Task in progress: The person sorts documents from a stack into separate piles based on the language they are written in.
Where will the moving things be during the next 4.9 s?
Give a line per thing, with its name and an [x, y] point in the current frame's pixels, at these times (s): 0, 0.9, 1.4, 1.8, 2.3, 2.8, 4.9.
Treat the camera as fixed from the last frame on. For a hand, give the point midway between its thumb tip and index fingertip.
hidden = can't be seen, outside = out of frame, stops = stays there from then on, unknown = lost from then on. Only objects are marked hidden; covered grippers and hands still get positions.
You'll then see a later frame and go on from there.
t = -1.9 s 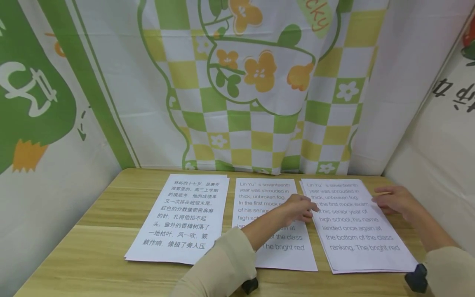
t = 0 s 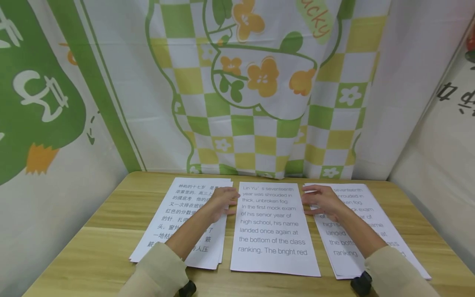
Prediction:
white sheet with English text: [272, 224] [271, 224] [270, 224] [272, 227] [275, 224] [292, 221] [362, 228]
left hand: [232, 191] [230, 191] [232, 191] [234, 197] [235, 194] [244, 192] [312, 212]
right hand: [294, 192] [294, 191] [294, 191] [291, 196] [294, 197] [307, 192] [371, 200]

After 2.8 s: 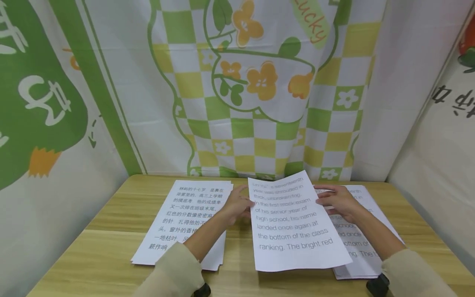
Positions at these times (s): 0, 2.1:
white sheet with English text: [292, 222] [361, 228]
left hand: [244, 194] [311, 213]
right hand: [307, 193] [370, 201]

